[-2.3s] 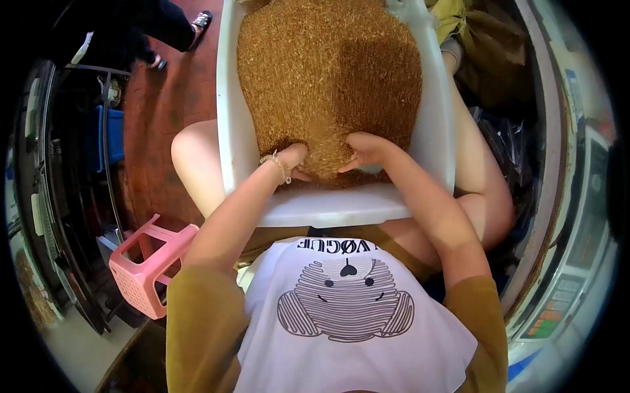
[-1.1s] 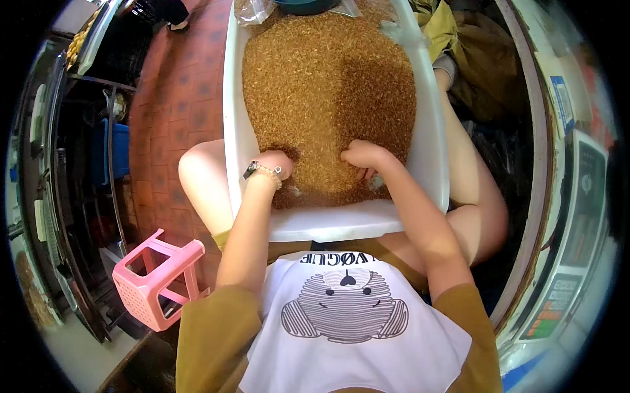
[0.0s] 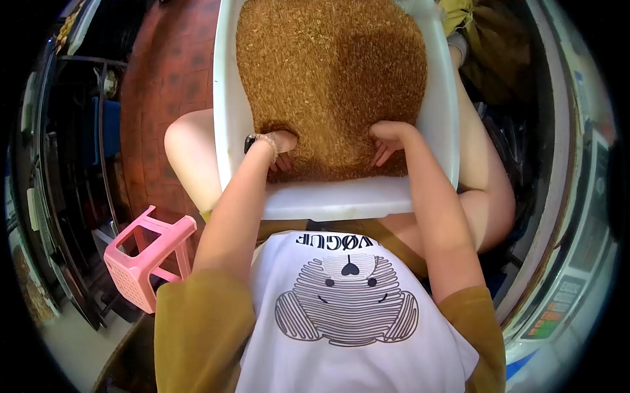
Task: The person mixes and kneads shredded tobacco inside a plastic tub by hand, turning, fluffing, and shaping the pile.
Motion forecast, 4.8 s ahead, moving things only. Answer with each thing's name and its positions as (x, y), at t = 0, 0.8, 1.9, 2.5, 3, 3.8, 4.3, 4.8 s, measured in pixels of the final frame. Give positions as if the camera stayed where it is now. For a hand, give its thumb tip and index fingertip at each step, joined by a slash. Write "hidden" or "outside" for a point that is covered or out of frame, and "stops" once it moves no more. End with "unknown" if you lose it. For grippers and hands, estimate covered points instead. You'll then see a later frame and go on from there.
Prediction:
pile of brown shredded tobacco: (331, 81) (330, 73) (331, 70) (330, 79) (329, 76) (330, 76) (329, 74) (325, 68)
left hand: (293, 146)/(290, 155) (311, 120)/(328, 121) (286, 118)/(278, 117) (277, 140)/(275, 140) (302, 151)/(299, 158) (309, 121)/(326, 126) (307, 104)/(330, 104) (290, 80)/(315, 75)
right hand: (371, 136)/(372, 134) (348, 112)/(336, 114) (402, 94)/(402, 94) (392, 125)/(392, 127) (359, 141)/(362, 146) (350, 116)/(338, 121) (357, 96)/(342, 98) (360, 66)/(342, 67)

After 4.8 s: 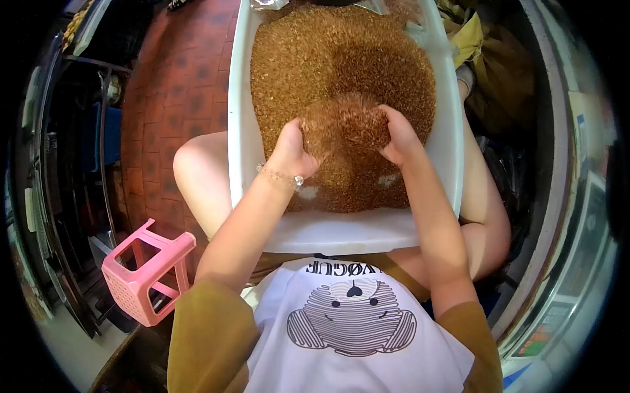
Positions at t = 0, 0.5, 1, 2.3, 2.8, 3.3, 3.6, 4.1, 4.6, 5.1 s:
left hand: (307, 117)/(331, 112) (281, 38)/(311, 35) (322, 155)/(326, 153) (296, 165)/(287, 162) (321, 188)/(315, 193) (301, 182)/(298, 178) (302, 185)/(300, 171) (294, 181)/(292, 174) (293, 182)/(290, 175) (327, 171)/(330, 179)
right hand: (376, 105)/(358, 106) (406, 37)/(383, 30) (394, 143)/(390, 139) (401, 162)/(402, 161) (373, 179)/(380, 187) (390, 166)/(391, 164) (383, 158)/(384, 159) (393, 170)/(393, 168) (385, 179)/(385, 181) (362, 180)/(356, 187)

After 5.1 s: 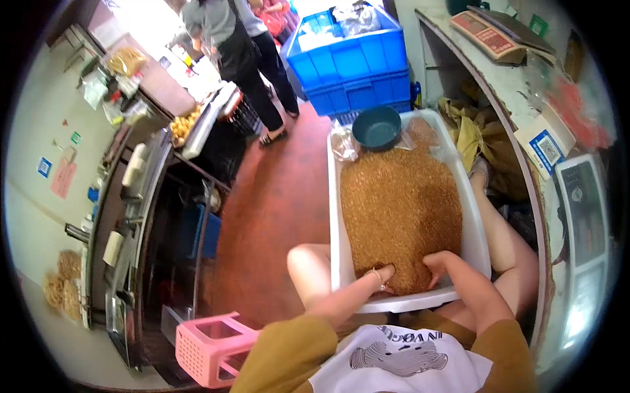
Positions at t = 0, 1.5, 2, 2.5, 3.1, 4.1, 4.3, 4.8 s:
pile of brown shredded tobacco: (401, 216) (397, 208) (398, 209) (398, 212) (395, 213) (394, 225) (395, 228) (390, 235)
left hand: (395, 266)/(398, 273) (364, 209)/(375, 212) (402, 225)/(399, 228) (416, 250)/(414, 250) (410, 263)/(406, 264) (412, 291)/(403, 291) (408, 297)/(403, 296) (418, 292)/(418, 291)
right hand: (419, 266)/(417, 275) (441, 191)/(433, 189) (430, 203)/(430, 209) (423, 205)/(425, 211) (416, 209)/(420, 212) (415, 212)/(421, 213) (416, 212)/(421, 213) (407, 214)/(411, 212)

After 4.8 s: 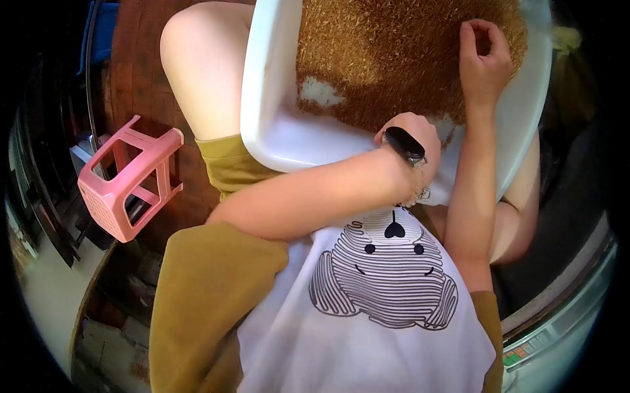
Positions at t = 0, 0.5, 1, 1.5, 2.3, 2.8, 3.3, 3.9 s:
pile of brown shredded tobacco: (404, 31) (406, 49) (405, 36) (410, 30) (408, 24) (408, 18) stops
left hand: (409, 162)/(406, 154) (414, 156)/(413, 149) (416, 163)/(416, 156) (403, 161)/(401, 155) (348, 85)/(342, 80) (360, 91)/(351, 100) (382, 75)/(395, 88) (422, 36)/(440, 39)
right hand: (465, 24)/(469, 25) (319, 52)/(311, 51) (324, 111)/(311, 106) (395, 108)/(384, 116) (443, 112)/(446, 117) (417, 100)/(407, 106) (402, 87)/(386, 89) (448, 48)/(438, 50)

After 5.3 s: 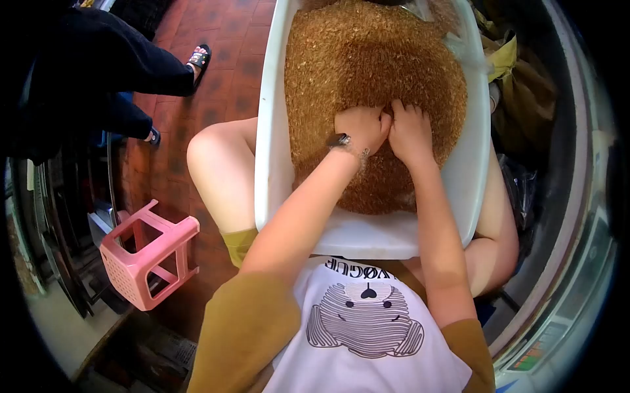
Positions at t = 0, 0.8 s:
left hand: (382, 118)/(377, 116) (379, 107)/(378, 91)

